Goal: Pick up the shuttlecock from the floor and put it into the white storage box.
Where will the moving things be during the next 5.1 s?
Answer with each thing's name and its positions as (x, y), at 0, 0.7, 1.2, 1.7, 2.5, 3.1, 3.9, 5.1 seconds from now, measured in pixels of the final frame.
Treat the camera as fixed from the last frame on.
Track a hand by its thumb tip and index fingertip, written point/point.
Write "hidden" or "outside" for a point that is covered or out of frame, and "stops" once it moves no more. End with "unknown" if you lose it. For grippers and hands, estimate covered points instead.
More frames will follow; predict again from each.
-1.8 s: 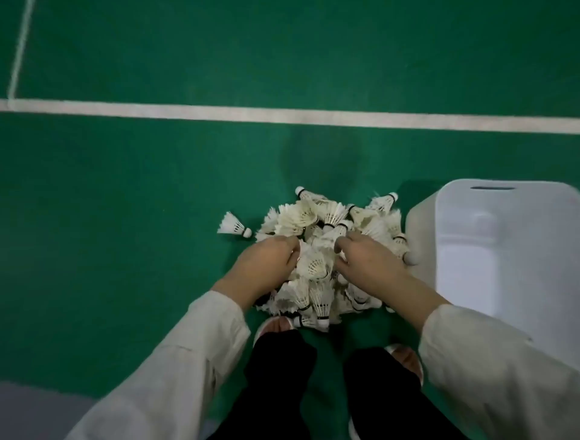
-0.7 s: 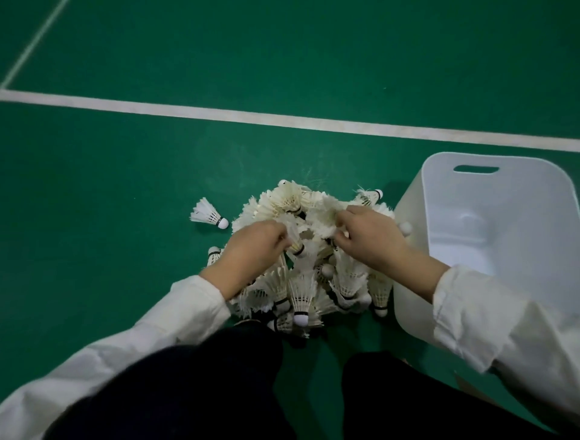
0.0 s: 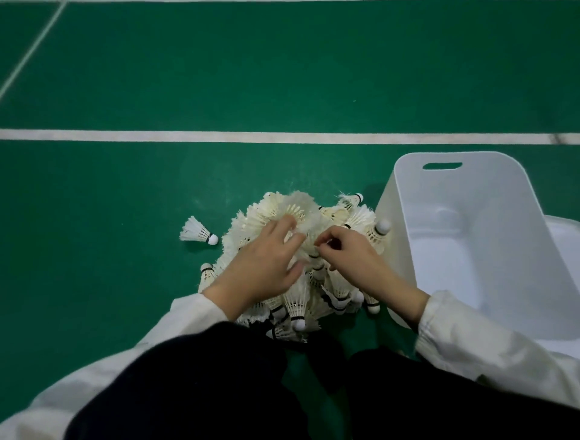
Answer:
cream feather shuttlecock: (271, 235) (277, 226) (266, 222) (398, 171) (435, 244) (454, 258) (432, 291) (432, 291)
cream feather shuttlecock: (298, 210) (252, 211) (245, 190) (345, 134) (373, 221) (370, 239) (421, 239) (427, 251)
white feather shuttlecock: hidden (299, 261) (300, 261) (436, 186) hidden hidden hidden (412, 258)
left hand: (301, 258)/(299, 238) (262, 231)/(256, 234) (249, 214)/(240, 215) (381, 163)/(360, 163) (410, 251)/(398, 253) (400, 253)/(385, 250) (388, 244)/(386, 227) (278, 280)/(270, 280)
right hand: (319, 243)/(315, 244) (318, 271)/(299, 247) (321, 277)/(304, 272) (445, 205)/(442, 205) (449, 258)/(452, 227) (449, 273)/(469, 261) (440, 250)/(446, 256) (341, 275)/(343, 277)

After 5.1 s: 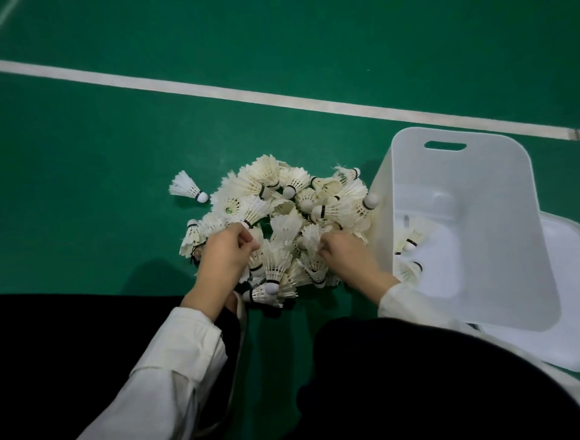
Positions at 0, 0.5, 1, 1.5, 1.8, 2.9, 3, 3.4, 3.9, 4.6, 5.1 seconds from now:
white feather shuttlecock: (314, 239) (325, 220) (324, 218) (330, 219) (339, 200) (437, 292) (437, 292) (437, 292) (437, 292) (437, 292) hidden
bright white shuttlecock with green band: hidden (291, 225) (289, 215) (305, 209) (303, 218) (423, 222) (429, 227) (466, 271) (455, 282) (440, 297) (440, 297)
cream feather shuttlecock: hidden hidden (285, 269) (303, 276) (297, 280) (387, 285) (391, 292) (412, 213) (407, 233) (432, 236) hidden
left hand: (258, 241)/(250, 240) (287, 229)/(280, 207) (290, 218)/(288, 221) (319, 223)/(319, 223) (312, 229)/(311, 229) (428, 244)/(419, 245) (434, 250)/(428, 250) (434, 250)/(421, 225) (403, 249)/(400, 248) (327, 247)/(322, 223) (337, 265)/(341, 245)
right hand: (323, 245)/(325, 248) (329, 226)/(327, 230) (337, 213)/(333, 219) (331, 216)/(328, 225) (344, 206)/(339, 208) (452, 252)/(472, 219) (436, 256)/(454, 209) (477, 278)/(472, 287) (425, 263)/(423, 234) (436, 244)/(438, 247) (412, 244)/(405, 235)

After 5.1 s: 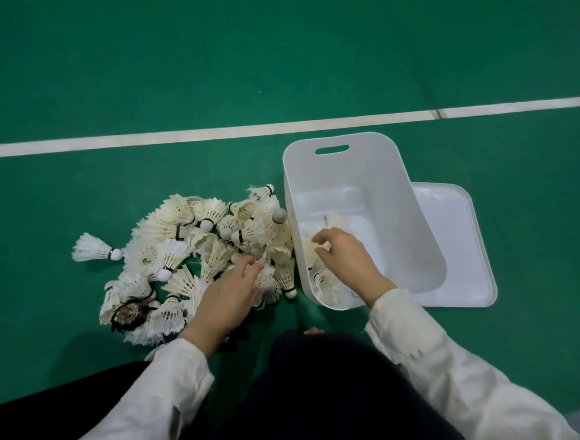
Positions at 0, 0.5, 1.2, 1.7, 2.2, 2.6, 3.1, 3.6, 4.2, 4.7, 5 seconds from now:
white feather shuttlecock: hidden (245, 294) (237, 271) (240, 267) (255, 246) (336, 219) (314, 268) hidden hidden hidden hidden
white feather shuttlecock: hidden hidden hidden (201, 297) (199, 292) (267, 273) (291, 285) (309, 274) (344, 231) (347, 234) (348, 236)
white feather shuttlecock: hidden hidden hidden (179, 253) (175, 243) (260, 222) (290, 238) (299, 230) (301, 227) (320, 211) (313, 220)
left hand: (261, 286)/(261, 265) (194, 278)/(185, 293) (198, 293)/(196, 258) (194, 270)/(187, 277) (184, 263)/(186, 262) (267, 245)/(264, 246) (293, 259)/(287, 260) (318, 252)/(307, 252) (308, 247)/(297, 243) (285, 235)/(281, 206) (250, 289)/(247, 274)
right hand: (320, 246)/(314, 239) (257, 292)/(247, 276) (243, 278)/(245, 279) (245, 273)/(243, 275) (261, 260)/(255, 258) (343, 230)/(335, 230) (319, 278)/(316, 278) (315, 255)/(304, 248) (355, 238)/(347, 233) (326, 215)/(328, 216) (321, 216)/(321, 218)

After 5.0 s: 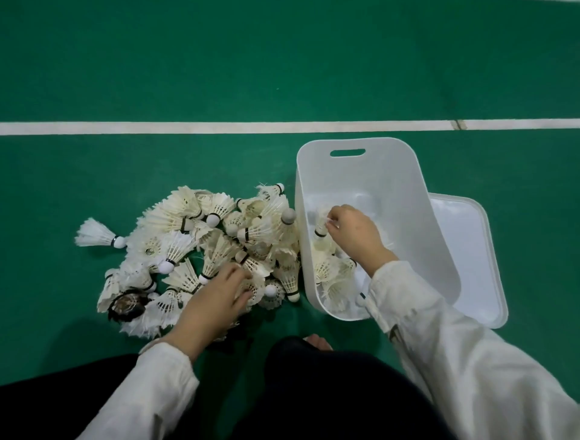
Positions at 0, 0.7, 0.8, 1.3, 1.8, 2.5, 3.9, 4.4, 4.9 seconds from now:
cream feather shuttlecock: hidden hidden hidden (234, 296) (255, 282) (243, 266) hidden hidden hidden
cream feather shuttlecock: hidden hidden hidden hidden (226, 291) (221, 273) (314, 218) (341, 209) (315, 196)
white feather shuttlecock: hidden (234, 279) (218, 282) (183, 283) (186, 269) (191, 251) (283, 192) (280, 185) (289, 207)
left hand: (254, 288)/(252, 273) (230, 290)/(225, 292) (210, 278)/(200, 289) (175, 287)/(167, 276) (211, 332)/(227, 307) (208, 280)/(197, 282) (304, 228)/(291, 225) (303, 215)/(296, 209) (295, 222)/(289, 223)
right hand: (333, 219)/(332, 221) (252, 302)/(249, 295) (247, 312)/(244, 301) (241, 299)/(234, 283) (266, 290)/(260, 286) (257, 280)/(248, 275) (320, 235)/(318, 211) (335, 220)/(354, 196) (312, 202)/(330, 179)

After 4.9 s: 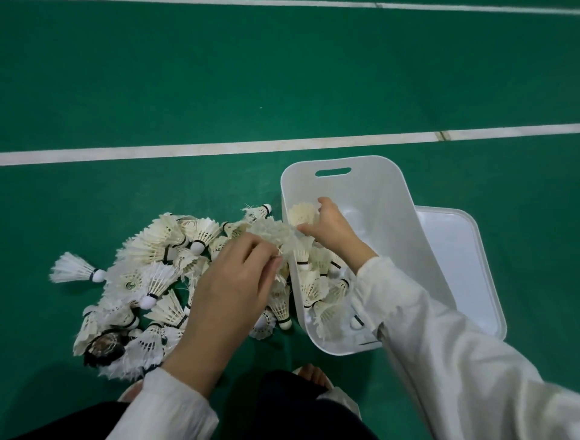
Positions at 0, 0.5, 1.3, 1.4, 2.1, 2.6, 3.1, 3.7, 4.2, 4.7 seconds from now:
white feather shuttlecock: (273, 235) (327, 252) (348, 228) stops
white feather shuttlecock: (263, 324) (263, 324) (263, 324) (263, 324) (256, 327) (255, 366) (246, 369) (244, 305) (248, 293) (246, 295)
cream feather shuttlecock: hidden hidden hidden hidden hidden hidden hidden hidden (172, 261) (182, 267)
white feather shuttlecock: hidden hidden hidden hidden hidden (223, 310) (211, 327) (166, 326) hidden hidden
left hand: (277, 257)/(271, 257) (334, 277)/(330, 275) (219, 322)/(218, 321) (227, 323)/(226, 317) (236, 312)/(246, 292) (202, 304)/(203, 301) (200, 344)/(209, 333) (162, 321)/(155, 307) (186, 299)/(191, 269) (179, 311)/(191, 288)
right hand: (298, 225)/(316, 200) (334, 278)/(331, 279) (280, 291)/(274, 286) (248, 331)/(242, 324) (265, 328)/(259, 317) (274, 342)/(272, 333) (254, 379)/(239, 363) (241, 323)/(246, 322) (250, 314)/(247, 311) (248, 314)/(245, 313)

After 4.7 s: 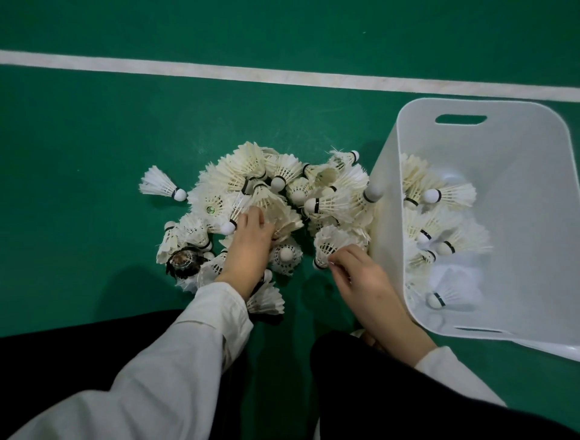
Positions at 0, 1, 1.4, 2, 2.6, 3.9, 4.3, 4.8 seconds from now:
white feather shuttlecock: (331, 245) (320, 245) (519, 189) (511, 264) (478, 281) (487, 298) stops
cream feather shuttlecock: (285, 222) (300, 210) (536, 119) (505, 246) (515, 251) (515, 251) hidden hidden
cream feather shuttlecock: (263, 201) (239, 212) (304, 146) (473, 149) (475, 187) (506, 259) hidden hidden
white feather shuttlecock: hidden (259, 251) (336, 207) (486, 221) (483, 254) (476, 248) (496, 246) (472, 260)
left hand: (255, 245)/(269, 225) (257, 251)/(252, 248) (329, 201)/(323, 203) (473, 215)/(465, 208) (476, 249)/(466, 243) (473, 252)/(460, 247) (486, 256)/(478, 253) (460, 244)/(455, 237)
right hand: (331, 265)/(327, 262) (315, 222)/(319, 226) (518, 163)/(520, 164) (505, 268)/(513, 249) (477, 280)/(474, 275) (542, 261)/(525, 250) (508, 232)/(496, 218) (501, 250)/(487, 253)

